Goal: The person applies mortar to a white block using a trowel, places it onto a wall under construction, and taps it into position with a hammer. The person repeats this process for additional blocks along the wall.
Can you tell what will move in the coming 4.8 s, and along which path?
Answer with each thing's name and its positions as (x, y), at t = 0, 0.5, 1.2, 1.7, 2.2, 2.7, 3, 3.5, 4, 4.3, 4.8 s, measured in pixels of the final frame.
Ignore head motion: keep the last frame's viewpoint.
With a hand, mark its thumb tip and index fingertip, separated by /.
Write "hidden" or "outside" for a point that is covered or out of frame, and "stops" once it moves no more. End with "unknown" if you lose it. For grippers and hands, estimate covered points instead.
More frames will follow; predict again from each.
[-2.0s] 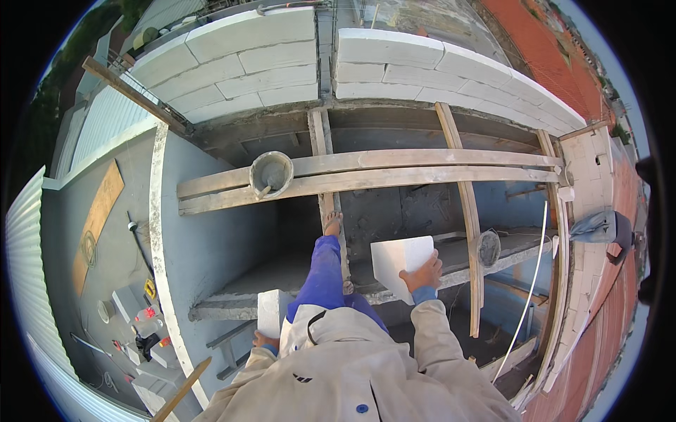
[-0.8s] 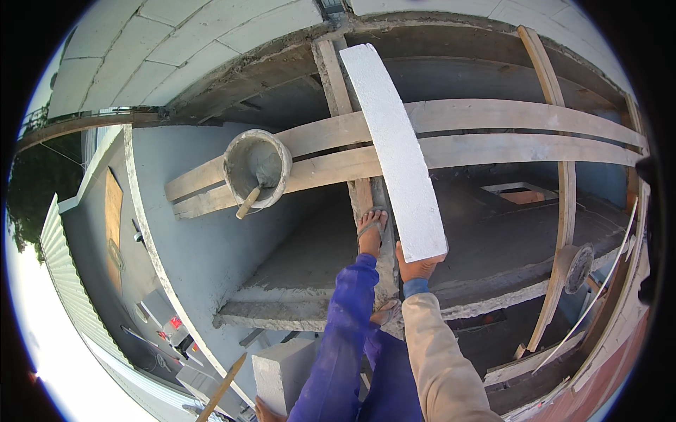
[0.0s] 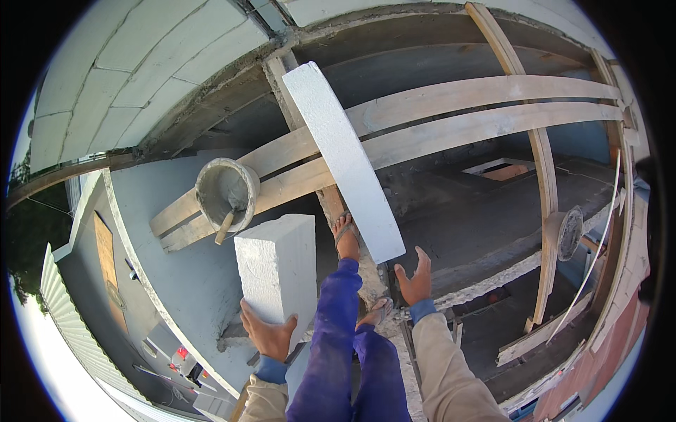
short white block: (277, 269) (384, 98) (381, 127) stops
gray mortar bucket: (227, 194) (227, 194) (227, 194) (227, 194) (226, 194) (229, 194) (230, 232) (240, 251) (381, 1) hidden hidden
wooden-handled trowel: (230, 215) (230, 215) (230, 215) (230, 215) (226, 220) (222, 216) (220, 243) (215, 244) outside hidden hidden
left hand: (293, 317)/(240, 302) (400, 112)/(350, 124) (371, 150)/(329, 136) (327, 148)/(304, 142) (225, 210)/(232, 217) (233, 219)/(231, 220) (241, 268)/(230, 268) (232, 298)/(227, 291) (252, 76)/(243, 65) unknown
right hand: (396, 268)/(418, 247) (394, 240)/(396, 235) (401, 241)/(386, 242) (390, 248)/(374, 240) (424, 292)/(417, 294) (480, 387)/(479, 387) (489, 409)/(486, 407) (472, 402)/(470, 396) (619, 123)/(608, 118) unknown

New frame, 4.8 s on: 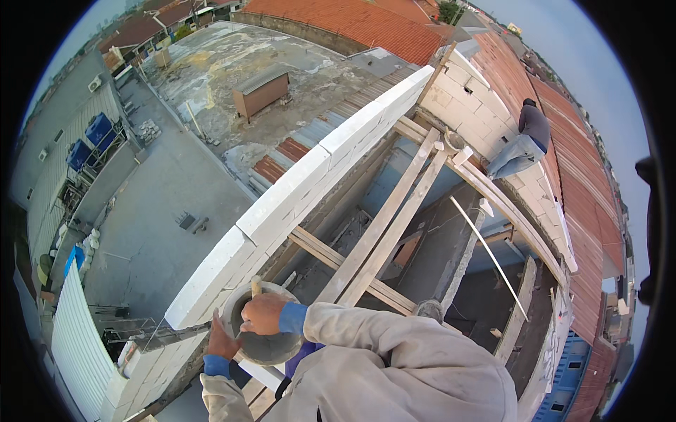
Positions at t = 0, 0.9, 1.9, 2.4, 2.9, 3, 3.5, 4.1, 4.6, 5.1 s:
gray mortar bucket: (264, 323) (267, 338) (279, 322) (273, 306) (266, 311) (262, 311) (243, 313) (228, 350) (258, 372) (278, 365)
wooden-handled trowel: (256, 299) (279, 317) (273, 261) (270, 280) (262, 300) (278, 310) (274, 324) (239, 338) (211, 295) (215, 305)
left hand: (244, 339)/(215, 308) (250, 328)/(246, 305) (255, 331)/(239, 320) (264, 328)/(249, 326) (260, 336)/(243, 334) (256, 336)/(239, 335) (255, 336)/(239, 341) (256, 367)/(248, 371) (289, 391)/(284, 395) (309, 385)/(304, 389)
right hand: (245, 328)/(256, 322) (280, 311)/(287, 291) (316, 231)/(304, 222) (296, 279)/(288, 268) (292, 291)/(280, 286) (307, 296)/(293, 292) (310, 315)/(299, 309) (276, 316)/(281, 327) (244, 304)/(240, 299) (242, 304)/(236, 300)

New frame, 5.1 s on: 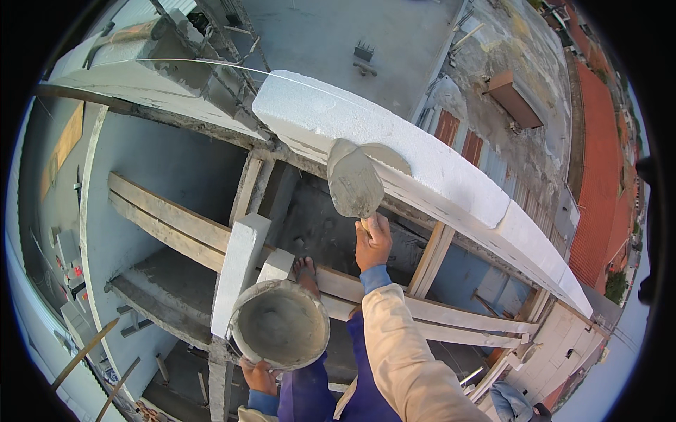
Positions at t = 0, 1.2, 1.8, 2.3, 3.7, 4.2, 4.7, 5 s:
gray mortar bucket: (280, 325) (276, 258) (265, 271) (271, 296) (269, 290) (268, 303) (289, 273) (315, 263)
wooden-handled trowel: (357, 190) (317, 279) (327, 180) (300, 173) (324, 84) (370, 107) (435, 281) (336, 311)
left hand: (265, 364)/(253, 349) (258, 294)/(241, 282) (255, 312)/(241, 302) (261, 327)/(247, 321) (254, 318)/(240, 313) (256, 330)/(242, 326) (269, 307)/(251, 295) (287, 298)/(267, 281)
right hand: (358, 221)/(365, 210) (343, 310)/(340, 291) (332, 237)/(334, 219) (318, 215)/(322, 199) (350, 127)/(361, 110) (399, 148)/(406, 145) (432, 300)/(436, 276) (351, 336)/(355, 324)

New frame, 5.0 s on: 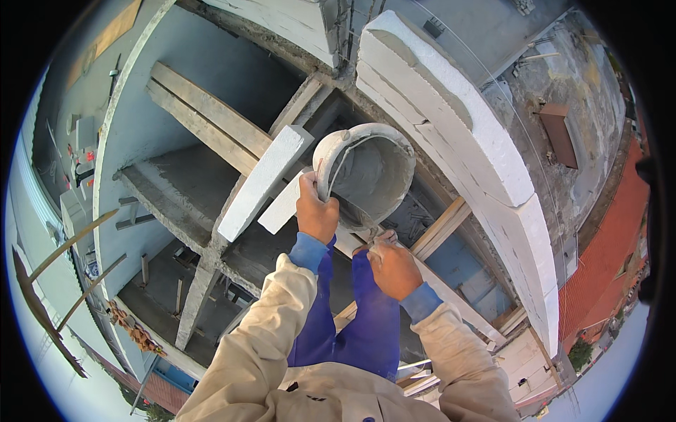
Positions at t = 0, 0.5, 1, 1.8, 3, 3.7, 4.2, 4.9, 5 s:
short white block: (283, 206) (283, 206) (283, 206) (283, 206) (283, 206) (283, 206) (300, 191) (316, 181) (316, 184)
gray mortar bucket: (364, 175) (315, 188) (299, 205) (346, 212) (223, 129) (235, 142) stops
wooden-handled trowel: (367, 226) (476, 139) (493, 115) (370, 212) (318, 143) (353, 181) (358, 172) (363, 195) (377, 167)
left hand: (329, 197)/(316, 176) (286, 217)/(271, 203) (277, 227)/(262, 220) (320, 231)/(305, 213) (228, 156)/(222, 155) (276, 192)/(256, 181) (300, 216)/(280, 190) (324, 214)/(289, 187) (325, 219)/(290, 191)
right hand: (374, 253)/(378, 244) (475, 193)/(471, 181) (489, 142)/(493, 139) (384, 247)/(388, 231) (357, 168)/(340, 173) (380, 207)/(364, 207) (373, 197)/(364, 195) (376, 226)/(380, 215) (382, 203)/(387, 193)

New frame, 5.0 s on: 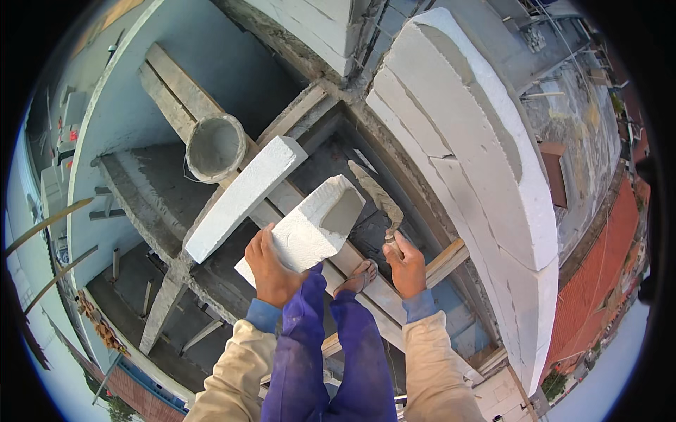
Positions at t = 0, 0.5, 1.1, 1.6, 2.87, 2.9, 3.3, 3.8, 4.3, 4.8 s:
short white block: (306, 227) (303, 228) (301, 233) (298, 236) (241, 287) (238, 289) (302, 379) outside hidden outside
wooden-handled trowel: (382, 205) (356, 262) (363, 256) (352, 231) (229, 165) stops
left hand: (311, 263)/(270, 224) (313, 258)/(273, 221) (314, 258)/(277, 223) (310, 262)/(281, 225) (260, 317)/(216, 316) (263, 325)/(217, 322) (222, 398)/(234, 346) (307, 397)/(366, 347) unknown
right hand: (383, 249)/(389, 236) (370, 306)/(379, 289) (382, 305)/(391, 285) (357, 284)/(371, 265) (270, 241)/(279, 231) (270, 248)/(277, 236) (308, 327)/(294, 317) outside unknown

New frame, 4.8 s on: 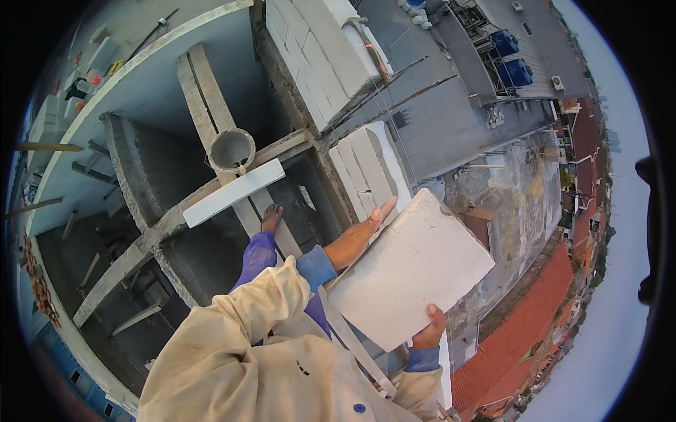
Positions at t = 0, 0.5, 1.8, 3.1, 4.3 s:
short white block: (412, 269) (479, 229) (403, 154) (400, 150) (412, 157)
claw hammer with orange and black handle: (369, 45) (369, 45) (369, 45) (369, 45) (420, 100)
left hand: (373, 224)/(385, 209) (233, 262)/(227, 271) (292, 200)/(286, 208) (360, 155)/(345, 145) (407, 140)/(375, 134)
right hand: (432, 310)/(437, 285) (494, 255)/(510, 234) (402, 163)/(430, 138) (421, 166)/(435, 158) (406, 128)/(409, 132)

